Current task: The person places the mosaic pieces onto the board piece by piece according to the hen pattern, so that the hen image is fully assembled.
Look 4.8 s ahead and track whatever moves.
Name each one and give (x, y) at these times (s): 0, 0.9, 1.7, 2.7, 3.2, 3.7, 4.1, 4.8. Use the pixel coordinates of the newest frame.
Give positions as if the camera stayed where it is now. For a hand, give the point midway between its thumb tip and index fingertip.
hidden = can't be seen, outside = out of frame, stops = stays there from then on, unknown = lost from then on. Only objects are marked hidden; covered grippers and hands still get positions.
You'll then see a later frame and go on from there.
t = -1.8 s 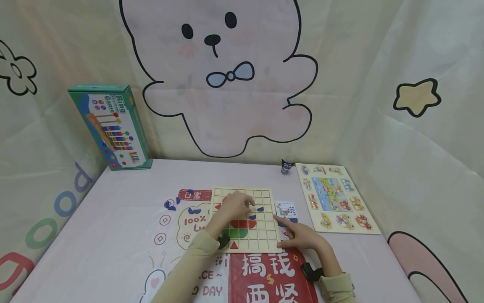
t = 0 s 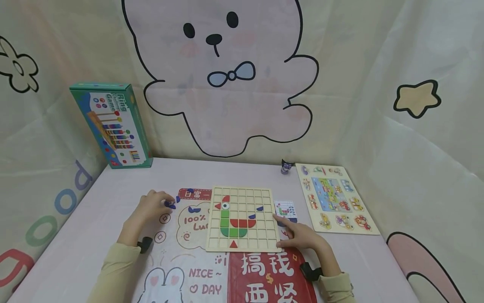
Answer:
blue curved mosaic piece: (168, 203) (164, 205) (175, 204) (212, 207) (226, 212) (240, 213) (253, 214) (262, 214)
left hand: (174, 206) (166, 206) (181, 205) (216, 210) (231, 215) (245, 215) (258, 215) (266, 215)

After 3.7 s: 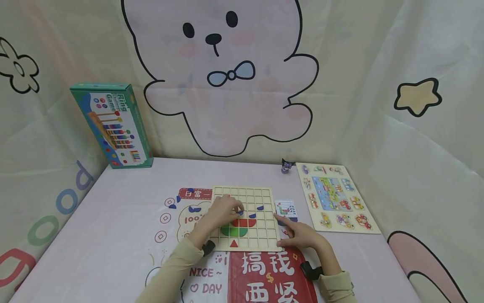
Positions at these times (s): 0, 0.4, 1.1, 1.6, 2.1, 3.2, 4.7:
blue curved mosaic piece: (240, 212) (254, 213) (262, 213) stops
left hand: (245, 214) (258, 215) (266, 214) (267, 217) (264, 215) (227, 205) (176, 212)

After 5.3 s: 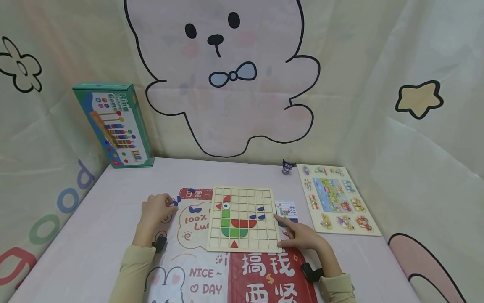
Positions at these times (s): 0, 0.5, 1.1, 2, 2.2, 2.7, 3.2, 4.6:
blue curved mosaic piece: (175, 204) (175, 203) (177, 205) (201, 206) (208, 207) (225, 212) (240, 217) (263, 225)
left hand: (176, 207) (177, 205) (178, 208) (206, 209) (213, 209) (230, 214) (246, 219) (268, 228)

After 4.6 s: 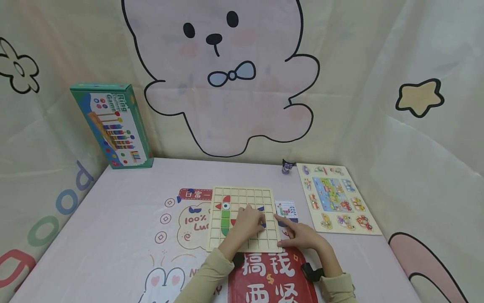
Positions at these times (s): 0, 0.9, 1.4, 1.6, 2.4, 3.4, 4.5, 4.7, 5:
blue curved mosaic piece: (191, 190) (191, 190) (191, 190) (191, 190) hidden (193, 189) (206, 189) (211, 189) (222, 192)
left hand: (268, 228) (266, 222) (255, 214) (247, 210) (205, 200) (195, 191) (211, 192) (216, 192) (226, 194)

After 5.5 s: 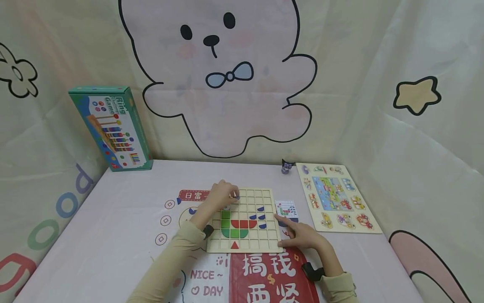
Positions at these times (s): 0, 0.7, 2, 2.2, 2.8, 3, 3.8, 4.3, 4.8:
blue curved mosaic piece: (237, 198) (258, 204) (269, 208) stops
left hand: (242, 199) (263, 207) (275, 210) (274, 210) (274, 211) (272, 211) (251, 207) (226, 205) (201, 201)

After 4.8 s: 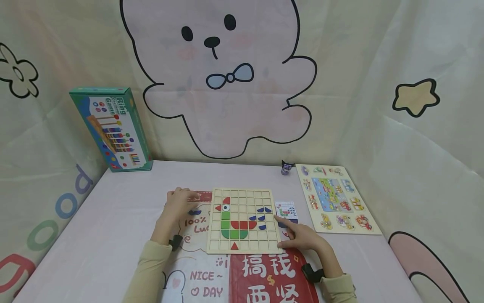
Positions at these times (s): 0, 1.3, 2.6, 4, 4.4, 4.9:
blue curved mosaic piece: hidden (182, 199) (218, 199) (262, 212) (269, 214) (271, 217)
left hand: (201, 202) (183, 201) (221, 202) (266, 215) (272, 217) (275, 219)

